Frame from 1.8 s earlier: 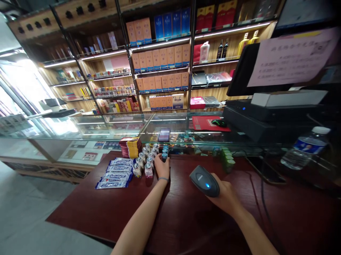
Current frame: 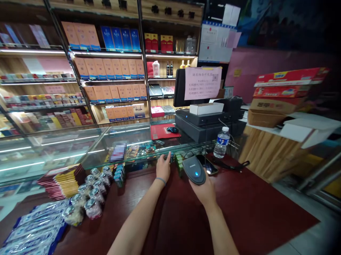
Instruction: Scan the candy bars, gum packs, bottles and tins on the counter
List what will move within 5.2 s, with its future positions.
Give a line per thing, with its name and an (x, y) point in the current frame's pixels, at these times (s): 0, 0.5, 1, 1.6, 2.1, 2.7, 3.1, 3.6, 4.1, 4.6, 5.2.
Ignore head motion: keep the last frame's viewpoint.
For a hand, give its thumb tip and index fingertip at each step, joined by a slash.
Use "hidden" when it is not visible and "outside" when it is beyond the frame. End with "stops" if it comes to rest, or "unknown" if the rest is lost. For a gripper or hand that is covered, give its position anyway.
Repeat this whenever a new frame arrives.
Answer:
gray barcode scanner: (194, 170) (195, 170) (189, 171) (153, 209) (155, 206) (157, 199) (157, 199) (160, 196) (182, 176) (210, 170) (211, 171)
blue gum pack: hidden (172, 160) (144, 171) (118, 188) stops
green gum pack: hidden hidden hidden hidden hidden hidden hidden hidden hidden (181, 168) (171, 171)
left hand: (168, 164)/(172, 154) (171, 163)/(173, 161) (144, 173)/(143, 168) (111, 181)/(116, 177) (112, 180)/(115, 176) (120, 185)/(114, 180) (120, 184)/(114, 180) (123, 184)/(112, 177) (146, 183)/(142, 174) (181, 173)/(181, 162) (169, 172)/(167, 166)
right hand: (192, 176)/(196, 169) (192, 176)/(197, 168) (185, 177)/(189, 172) (162, 214)/(151, 199) (163, 213)/(155, 203) (162, 206)/(158, 196) (162, 206)/(158, 196) (163, 204)/(161, 195) (181, 182)/(183, 176) (203, 174)/(206, 172) (202, 174)/(207, 173)

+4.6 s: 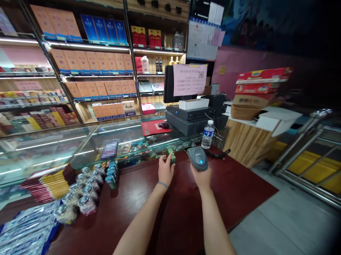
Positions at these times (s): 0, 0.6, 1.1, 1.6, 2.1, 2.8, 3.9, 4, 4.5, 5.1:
gray barcode scanner: (198, 159) (199, 159) (160, 181) (154, 191) (161, 178) (167, 176) (205, 159) (212, 159) (212, 159) (188, 162)
green gum pack: (173, 159) (163, 163) (130, 176) (127, 174) (130, 170) (125, 161) stops
green gum pack: hidden hidden hidden hidden hidden hidden (172, 155) (172, 155) (171, 157) (139, 170)
left hand: (173, 164)/(172, 154) (162, 164)/(160, 159) (128, 171)/(131, 166) (125, 170)/(127, 167) (134, 170)/(130, 165) (129, 161)/(124, 159) (169, 163)/(166, 153) (173, 162)/(170, 152) (171, 160)/(171, 155) (136, 168)/(133, 163)
right hand: (191, 162)/(195, 160) (191, 162)/(195, 162) (165, 186)/(162, 177) (161, 197)/(156, 190) (165, 184)/(163, 179) (169, 181)/(167, 173) (198, 162)/(206, 158) (203, 161)/(212, 158) (203, 161)/(212, 158) (183, 168)/(188, 160)

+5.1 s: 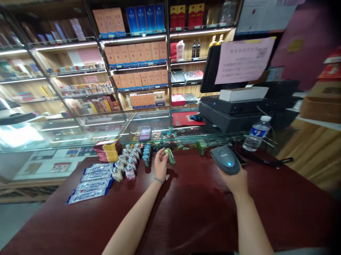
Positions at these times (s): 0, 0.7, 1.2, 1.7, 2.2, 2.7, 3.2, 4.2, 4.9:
gray barcode scanner: (225, 159) (183, 178) (196, 167) (212, 162) (215, 163) (224, 159) (254, 161) (225, 161) (186, 178)
green gum pack: (170, 156) (157, 156) (160, 152) (156, 147) stops
green gum pack: hidden hidden hidden hidden hidden hidden (203, 148) (176, 155) (159, 156)
left hand: (168, 154)/(164, 148) (155, 154)/(156, 150) (161, 154)/(159, 150) (157, 149)/(156, 144) (158, 150)/(154, 145) (167, 151)/(162, 143) (201, 156)/(201, 145) (174, 151)/(172, 147) (158, 151)/(159, 148)
right hand: (218, 165)/(225, 158) (188, 186)/(185, 177) (197, 173)/(198, 166) (208, 167)/(211, 162) (209, 167)/(213, 161) (215, 164)/(220, 162) (240, 162)/(243, 164) (218, 165)/(224, 160) (194, 185)/(189, 177)

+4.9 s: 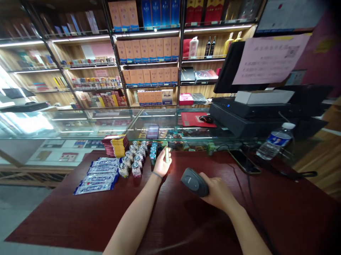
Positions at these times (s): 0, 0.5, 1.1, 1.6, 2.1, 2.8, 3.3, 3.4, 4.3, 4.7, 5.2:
gray barcode scanner: (194, 182) (201, 176) (207, 174) (214, 170) (245, 165) (259, 168) (234, 164) (223, 167) (196, 180) (206, 173) (208, 173)
green gum pack: hidden hidden hidden hidden (214, 149) (214, 151) (180, 156) (174, 157) (167, 158) (165, 155) (164, 154)
left hand: (166, 150)/(167, 148) (170, 152)/(165, 147) (168, 151)/(162, 148) (170, 152)/(162, 146) (203, 154)/(202, 147) (214, 154)/(214, 151) (178, 152)/(175, 146) (172, 152)/(172, 148) (166, 153)/(167, 149) (169, 157)/(163, 151) (169, 154)/(163, 151)
right hand: (203, 190)/(198, 180) (206, 182)/(205, 175) (210, 180)/(209, 170) (215, 174)/(217, 169) (241, 170)/(250, 167) (251, 171)/(263, 168) (230, 170)/(237, 166) (221, 174)/(223, 168) (203, 188)/(197, 177) (210, 181)/(208, 174) (211, 181)/(209, 173)

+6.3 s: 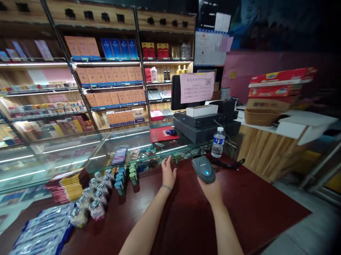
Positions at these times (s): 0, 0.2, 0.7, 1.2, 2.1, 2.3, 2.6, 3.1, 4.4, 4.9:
gray barcode scanner: (204, 169) (208, 169) (204, 170) (183, 176) (162, 199) (167, 192) (168, 191) (168, 190) (176, 183) (175, 184)
green gum pack: (174, 161) (177, 159) (175, 160) (145, 179) (132, 182) (135, 180) (129, 187) stops
left hand: (174, 168)/(170, 156) (178, 166)/(175, 153) (178, 163)/(177, 157) (144, 179)/(140, 169) (130, 182)/(131, 175) (138, 183)/(133, 178) (134, 186)/(131, 181) (134, 186)/(130, 182) (141, 201)/(141, 195) (135, 190)/(132, 176)
right hand: (198, 174)/(203, 168) (201, 174)/(203, 170) (198, 175)/(202, 171) (180, 184)/(183, 174) (168, 206)/(163, 195) (169, 199)/(168, 191) (171, 198)/(169, 187) (170, 198)/(169, 189) (175, 189)/(177, 183) (174, 191)/(177, 183)

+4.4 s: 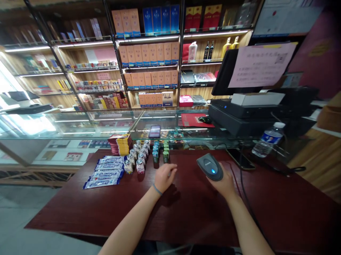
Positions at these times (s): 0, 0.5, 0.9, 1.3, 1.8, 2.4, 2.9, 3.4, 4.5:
gray barcode scanner: (210, 167) (210, 168) (211, 167) (195, 177) (190, 186) (192, 187) (201, 171) (233, 164) (243, 166)
green gum pack: (166, 157) (166, 157) (168, 157) (159, 157) (156, 156) (156, 155) (165, 160) (200, 152) (203, 147)
left hand: (176, 170)/(177, 167) (168, 162)/(167, 150) (167, 161)/(168, 154) (157, 154)/(159, 149) (155, 153)/(157, 150) (155, 152)/(157, 150) (165, 158)/(165, 153) (202, 153)/(198, 150) (206, 149)/(204, 144)
right hand: (208, 172)/(211, 167) (208, 173)/(212, 167) (208, 172)/(211, 166) (200, 183)/(196, 170) (197, 190)/(190, 176) (198, 191)/(190, 177) (206, 177)/(203, 165) (229, 166)/(237, 160) (237, 167)/(248, 161)

